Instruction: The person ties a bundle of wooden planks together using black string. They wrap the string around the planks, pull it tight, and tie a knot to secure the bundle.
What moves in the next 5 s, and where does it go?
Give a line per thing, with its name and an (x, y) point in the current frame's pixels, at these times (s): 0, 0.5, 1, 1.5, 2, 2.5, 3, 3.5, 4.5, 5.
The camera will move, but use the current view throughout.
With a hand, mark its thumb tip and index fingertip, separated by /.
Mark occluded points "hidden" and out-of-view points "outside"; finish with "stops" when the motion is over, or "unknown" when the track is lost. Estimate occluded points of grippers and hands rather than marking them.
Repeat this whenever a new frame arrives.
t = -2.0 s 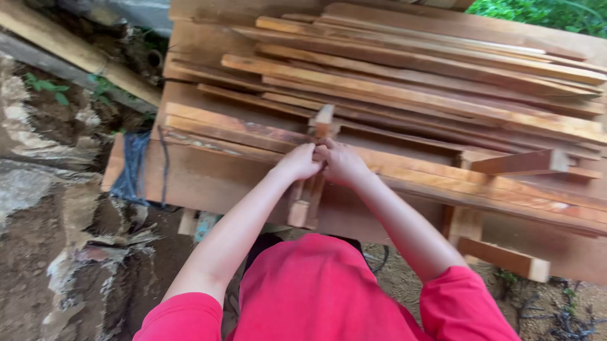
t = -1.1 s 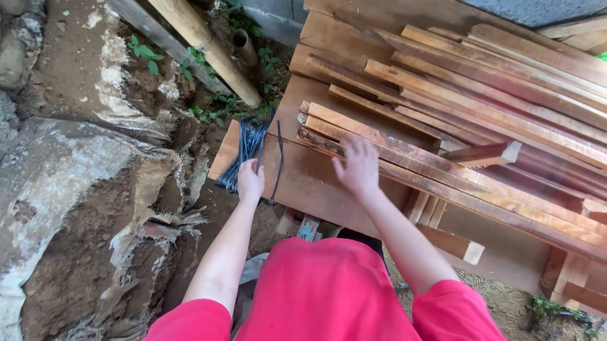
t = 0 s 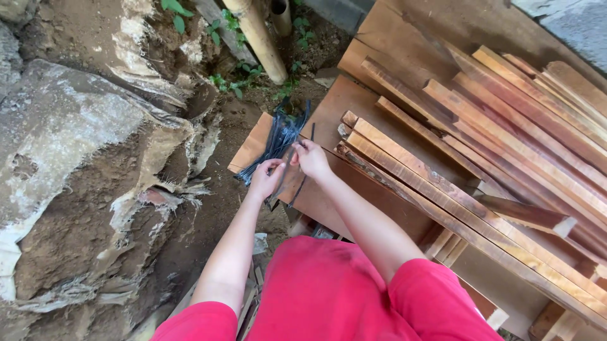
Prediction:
length of black string: (285, 166) (378, 144) (472, 182) (470, 209) (400, 240) (420, 211) (443, 205) (444, 215) (418, 217) (439, 224)
left hand: (284, 167)/(281, 165) (287, 171)/(281, 167) (395, 196)/(393, 191) (482, 210)/(482, 203) (326, 234)/(330, 233) (390, 215)/(375, 207) (411, 197)/(391, 203) (425, 199)/(401, 203) (391, 217)/(396, 214) (390, 219)/(396, 212)
right hand: (296, 145)/(291, 151) (377, 151)/(378, 147) (476, 176)/(471, 170) (470, 216)/(461, 210) (474, 246)/(468, 250) (459, 220)/(457, 221) (451, 206)/(451, 196) (453, 209)/(456, 197) (420, 193)/(417, 194) (447, 181)/(437, 195)

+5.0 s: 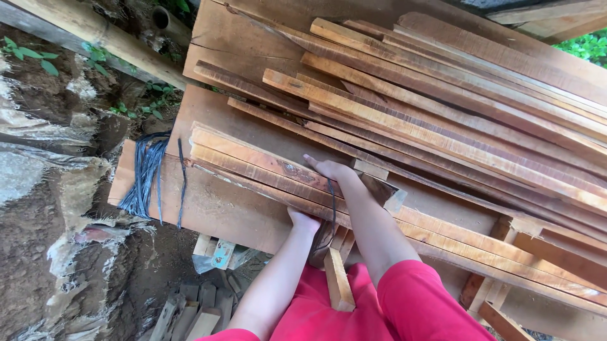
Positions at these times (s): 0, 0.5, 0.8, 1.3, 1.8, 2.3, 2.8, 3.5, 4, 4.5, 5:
length of black string: (333, 199) (320, 196) (329, 206) (313, 206) (323, 205) (323, 158) (320, 175) (339, 196) (319, 182) (325, 172) (318, 178)
left hand: (291, 205)/(299, 195) (294, 208)/(298, 203) (299, 213)/(301, 211) (299, 228)/(307, 224) (321, 228)/(325, 226) (340, 196)/(344, 199) (331, 187)/(339, 191) (339, 191)/(344, 198) (330, 195)/(339, 198) (333, 191)/(335, 180) (327, 186)/(336, 187)
right hand: (309, 155)/(322, 169) (332, 181)/(325, 179) (342, 205)/(330, 195) (336, 196)/(335, 192) (342, 176)/(339, 179) (326, 168)/(322, 177) (343, 183)/(348, 176) (353, 176)/(329, 178) (334, 187)/(327, 181) (332, 174)/(331, 175) (345, 184)/(340, 165)

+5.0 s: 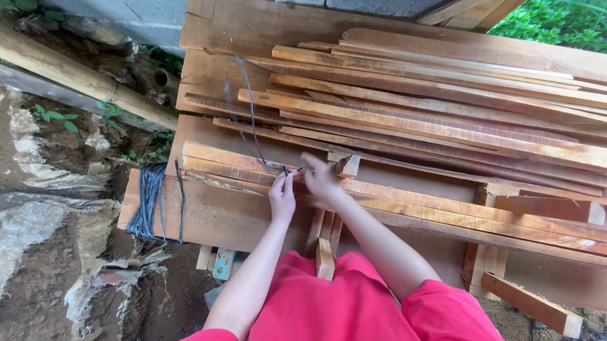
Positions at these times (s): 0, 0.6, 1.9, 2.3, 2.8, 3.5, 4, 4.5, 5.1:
length of black string: (283, 170) (298, 164) (298, 167) (299, 165) (299, 170) (298, 166) (299, 169) stops
left hand: (291, 175)/(300, 175) (297, 218)/(303, 215) (285, 171)/(284, 164) (297, 166)/(297, 163) (296, 168)/(287, 154) (299, 165)/(298, 165) (296, 166)/(295, 165) (300, 162)/(298, 166) (296, 180)/(300, 193)
right hand: (308, 172)/(300, 156) (297, 162)/(296, 164) (302, 160)/(303, 170) (302, 161)/(302, 171) (302, 160)/(301, 169) (303, 167)/(299, 161) (302, 171)/(301, 170) (302, 162)/(300, 164) (305, 149)/(301, 156)

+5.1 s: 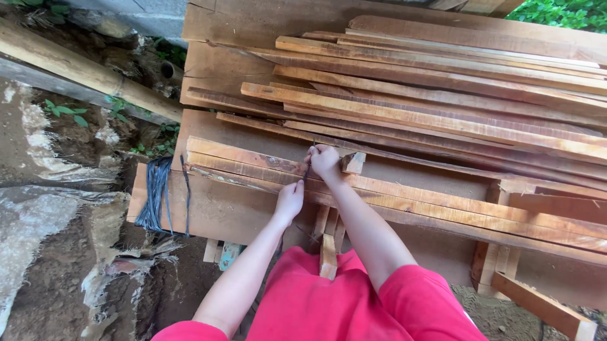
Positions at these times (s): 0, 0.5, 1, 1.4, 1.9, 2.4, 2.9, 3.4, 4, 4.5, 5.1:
length of black string: (306, 173) (310, 174) (309, 174) (311, 166) (308, 170) (307, 173) (308, 177) (308, 173) (308, 161) (306, 168) (304, 156)
left hand: (301, 181)/(306, 194) (306, 178)/(311, 191) (304, 175)/(300, 190) (310, 146)/(312, 153) (304, 176)/(309, 185) (305, 185)/(310, 201) (307, 188)/(310, 205) (306, 188)/(310, 204) (302, 152)/(308, 157) (285, 158)/(287, 165) (293, 135)/(295, 133)
right hand: (310, 149)/(306, 157) (315, 145)/(309, 151) (311, 154)/(306, 158) (312, 149)/(311, 153) (314, 159)/(313, 161) (308, 152)/(308, 160) (310, 166)/(310, 170) (309, 161)/(307, 163) (309, 157)/(310, 156) (307, 148)/(305, 152) (306, 153)/(304, 157)

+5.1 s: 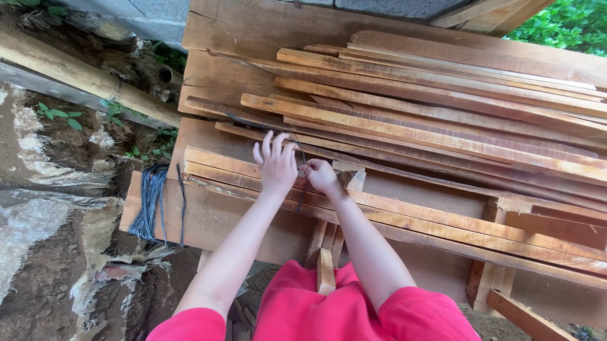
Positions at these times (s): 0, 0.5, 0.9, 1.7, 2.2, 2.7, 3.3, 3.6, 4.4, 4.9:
left hand: (292, 151)/(295, 148) (296, 174)/(293, 174) (295, 169)/(295, 170) (302, 175)/(300, 174) (300, 178)/(297, 178) (303, 176)/(301, 178) (302, 176)/(301, 178) (302, 175)/(301, 177) (302, 176)/(301, 177) (297, 172)/(297, 174)
right hand: (305, 167)/(302, 170) (305, 169)/(299, 169) (301, 173)/(300, 167) (305, 171)/(306, 167) (304, 177)/(299, 175) (309, 177)/(310, 179) (304, 183)/(306, 178) (306, 180)/(307, 178) (304, 184)/(308, 180) (307, 181)/(313, 183)

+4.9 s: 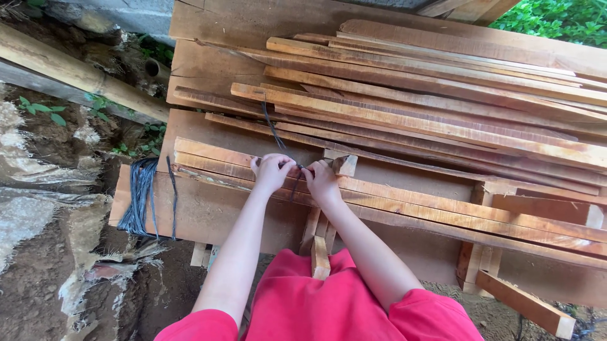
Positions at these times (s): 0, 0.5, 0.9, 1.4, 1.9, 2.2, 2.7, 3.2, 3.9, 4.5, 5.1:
left hand: (292, 162)/(292, 164) (288, 158)/(287, 160) (290, 157)/(289, 159) (289, 158)/(288, 159) (290, 157)/(289, 159) (289, 157)/(288, 158) (326, 210)/(315, 187) (322, 212)/(312, 187) (292, 205)/(294, 193) (131, 215)/(127, 212) (128, 208)/(126, 209)
right hand: (302, 170)/(307, 172) (306, 175)/(309, 174) (303, 177)/(306, 175) (304, 174)/(304, 171) (307, 180)/(310, 172) (307, 181)/(309, 172) (357, 222)/(371, 199) (353, 223)/(367, 198) (352, 205)/(361, 194) (156, 213)/(164, 202) (136, 199)/(145, 193)

